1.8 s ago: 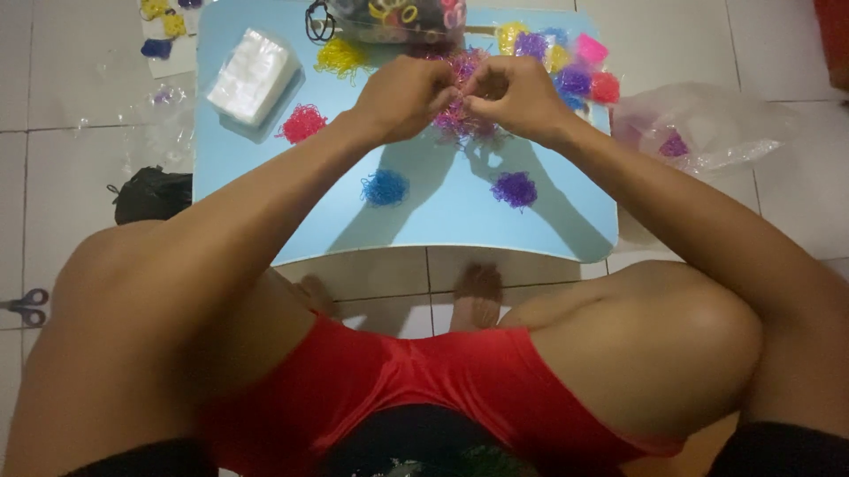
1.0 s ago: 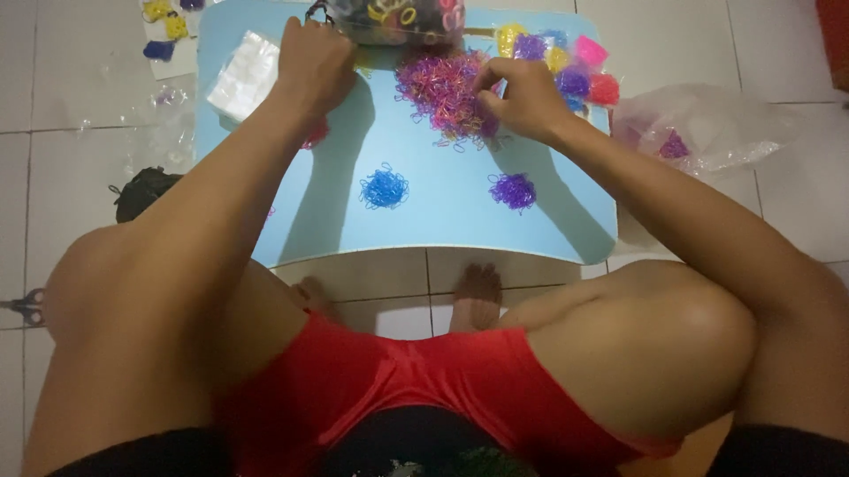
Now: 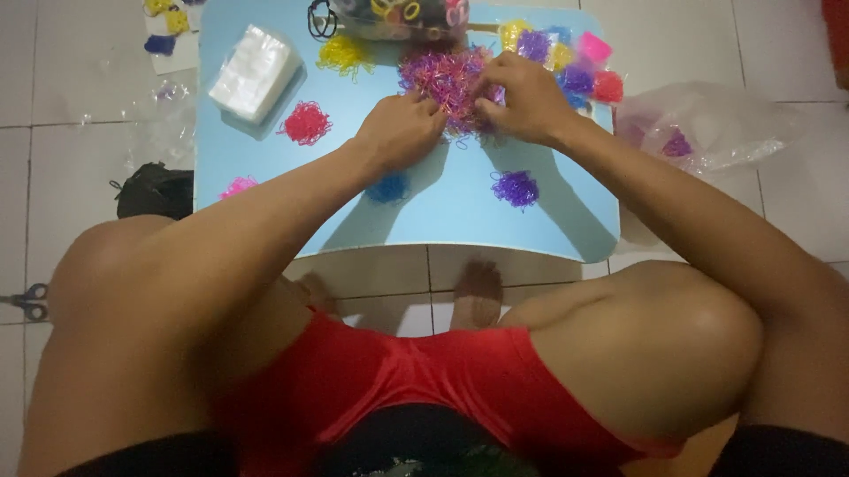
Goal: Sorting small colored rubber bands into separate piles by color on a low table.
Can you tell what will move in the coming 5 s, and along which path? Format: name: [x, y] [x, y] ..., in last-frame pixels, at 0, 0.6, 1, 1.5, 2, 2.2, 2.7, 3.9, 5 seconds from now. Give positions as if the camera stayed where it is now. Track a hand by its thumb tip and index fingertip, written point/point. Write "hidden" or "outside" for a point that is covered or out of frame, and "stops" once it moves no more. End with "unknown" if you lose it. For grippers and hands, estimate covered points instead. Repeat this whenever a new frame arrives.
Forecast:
left hand: [434, 128]/[428, 120] [383, 159]/[374, 160] [385, 205]/[412, 179] [389, 201]/[412, 187] [386, 212]/[405, 197] [382, 211]/[407, 197] [383, 205]/[404, 193] [322, 157]/[335, 79] [311, 120]/[328, 88]
right hand: [480, 102]/[482, 102] [499, 115]/[495, 108] [476, 145]/[469, 144] [493, 171]/[490, 176] [503, 196]/[496, 196] [509, 214]/[501, 162] [494, 213]/[484, 178] [492, 110]/[487, 96] [477, 103]/[477, 93]

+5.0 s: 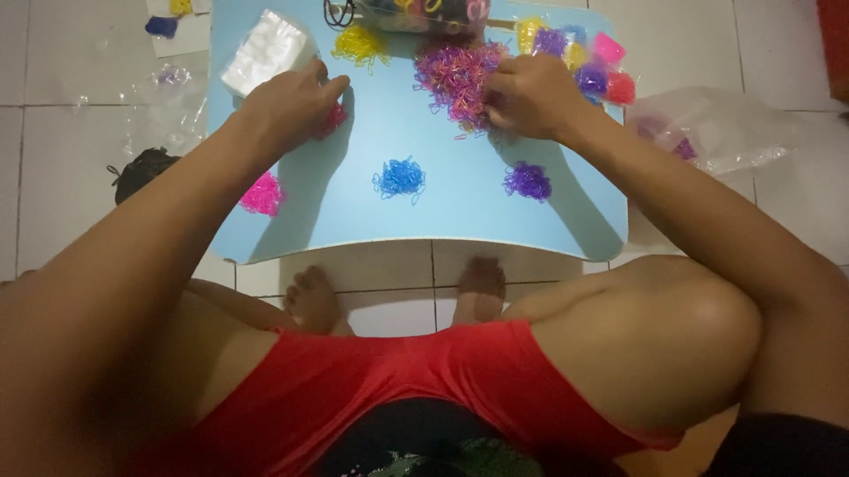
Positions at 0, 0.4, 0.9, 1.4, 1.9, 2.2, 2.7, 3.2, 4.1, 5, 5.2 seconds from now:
small pink rubber band: hidden hidden hidden [430, 124] [413, 133] hidden hidden hidden hidden hidden hidden
left hand: [323, 112]/[342, 80] [329, 114]/[344, 75] [344, 109]/[356, 67] [430, 136]/[416, 140] [400, 145]/[399, 149] [358, 158]/[358, 148] [353, 158]/[357, 157] [349, 162]/[354, 164] stops
right hand: [488, 100]/[489, 91] [492, 96]/[491, 93] [487, 78]/[485, 76] [438, 118]/[436, 111] [429, 138]/[421, 129] [500, 76]/[490, 70] [504, 80]/[493, 79] [541, 110]/[534, 96] [523, 128]/[517, 114] [517, 117]/[514, 110] [526, 117]/[515, 111]

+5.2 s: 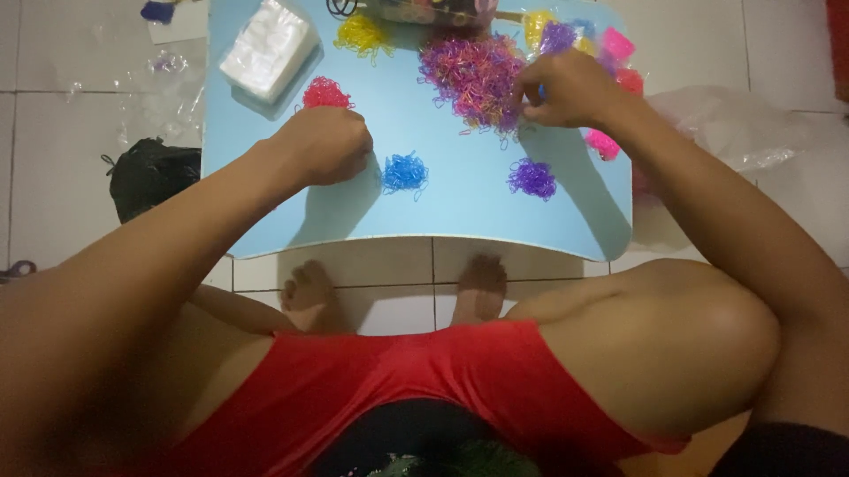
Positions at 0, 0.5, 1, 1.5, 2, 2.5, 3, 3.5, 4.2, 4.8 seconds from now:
small pink rubber band: hidden hidden hidden hidden [506, 96] [427, 105] [349, 142] [287, 171] hidden hidden
left hand: [354, 152]/[352, 155] [356, 152]/[349, 155] [356, 151]/[350, 156] [356, 152]/[351, 155] [356, 151]/[349, 153] [428, 115]/[419, 128] [324, 142]/[324, 133] [273, 173]/[276, 169] [322, 208]/[336, 166] [347, 188]/[349, 161]
right hand: [532, 108]/[521, 102] [521, 119]/[517, 111] [520, 100]/[516, 97] [516, 128]/[510, 118] [516, 102]/[515, 97] [437, 111]/[437, 106] [431, 102]/[425, 88] [498, 68]/[491, 68] [475, 129]/[469, 128] [449, 109]/[430, 113]

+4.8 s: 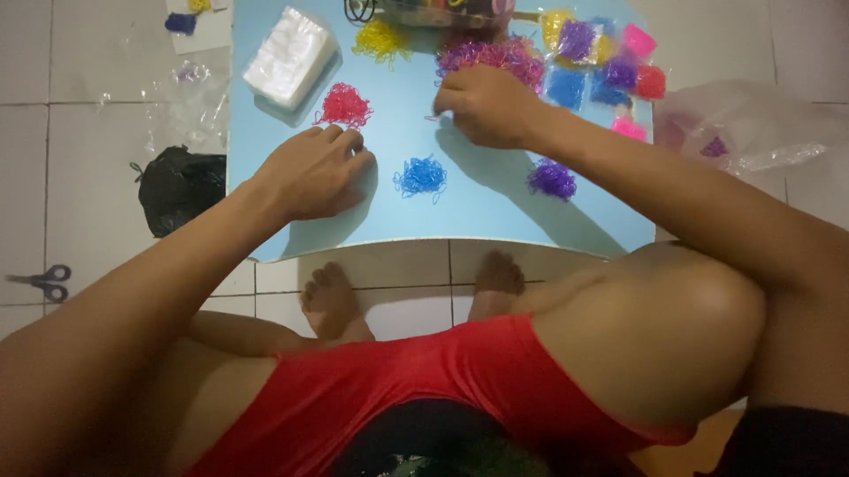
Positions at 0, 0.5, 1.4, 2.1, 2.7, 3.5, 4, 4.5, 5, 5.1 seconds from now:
small red rubber band: [431, 118] [416, 107] hidden hidden hidden hidden hidden hidden hidden hidden
left hand: [360, 184]/[362, 157] [362, 191]/[368, 152] [354, 196]/[381, 110] [356, 190]/[360, 114] [358, 193]/[356, 119] [366, 189]/[368, 107] [363, 188]/[352, 155] [366, 199]/[356, 160] [379, 197]/[394, 158] [385, 202]/[409, 157]
right hand: [462, 104]/[443, 107] [435, 122]/[422, 111] [510, 35]/[497, 35] [486, 116]/[483, 110] [487, 96]/[482, 95] [438, 97]/[434, 95] [422, 102]/[394, 61] [430, 103]/[400, 57] [452, 59]/[442, 48] [464, 53]/[454, 45]

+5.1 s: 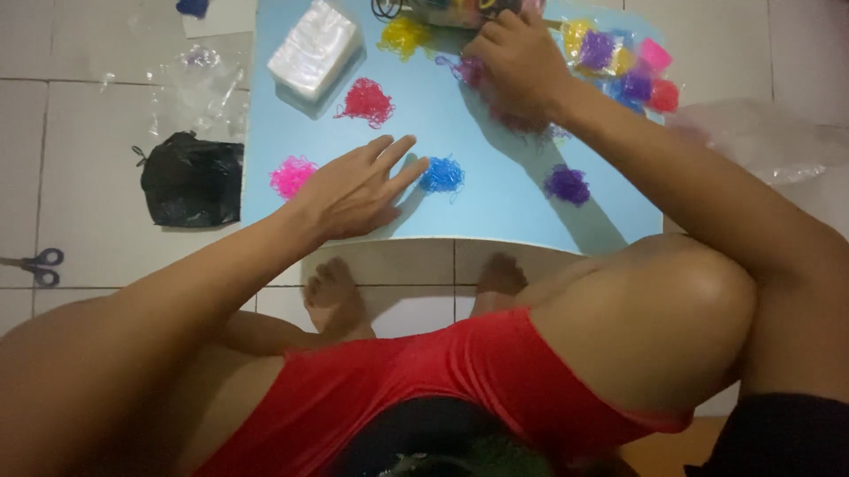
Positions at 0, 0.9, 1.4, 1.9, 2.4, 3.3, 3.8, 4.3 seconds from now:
small purple rubber band: hidden hidden hidden hidden hidden hidden [512, 52] [480, 98]
left hand: [392, 201]/[419, 158] [425, 175]/[438, 164] [418, 177]/[439, 169] [419, 184]/[447, 165] [413, 184]/[443, 145] [423, 187]/[442, 141] [423, 193]/[442, 146] [418, 189]/[434, 134]
right hand: [476, 60]/[466, 52] [566, 110]/[555, 104] [557, 100]/[552, 84] [531, 68]/[531, 55] [531, 63]/[536, 63] [525, 70]/[522, 60] [523, 58]/[521, 58] [494, 99]/[486, 95]

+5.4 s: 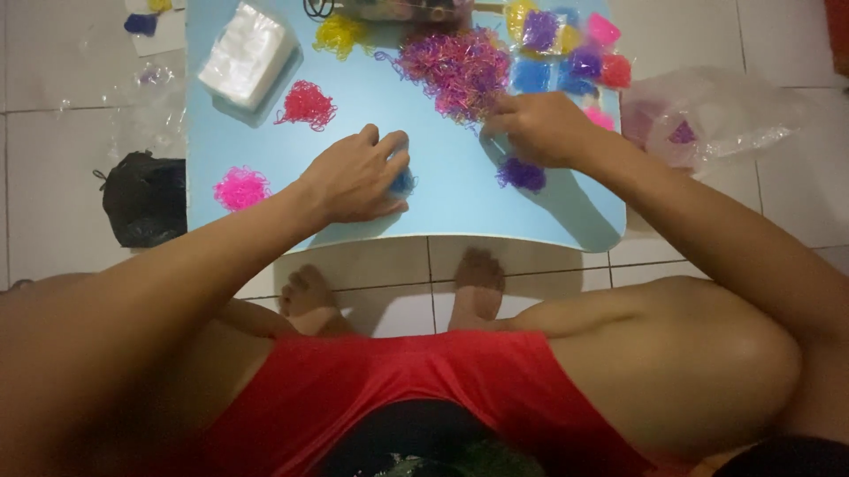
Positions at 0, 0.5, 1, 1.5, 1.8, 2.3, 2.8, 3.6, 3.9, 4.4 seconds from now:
small purple rubber band: [484, 138] [498, 162] hidden hidden hidden hidden hidden hidden hidden hidden
left hand: [404, 199]/[394, 158] [401, 204]/[402, 160] [393, 205]/[406, 163] [393, 203]/[409, 158] [388, 203]/[388, 128] [253, 223]/[295, 154] [272, 222]/[288, 159] [248, 199]/[282, 169] [251, 197]/[284, 162] [276, 205]/[282, 155]
right hand: [516, 128]/[490, 132] [513, 148]/[505, 153] [502, 190]/[502, 172] [500, 181]/[505, 171] [522, 104]/[520, 94] [532, 113]/[524, 107] [538, 106]/[531, 98] [499, 84]/[499, 81] [491, 101]/[497, 97] [495, 89]/[490, 88]

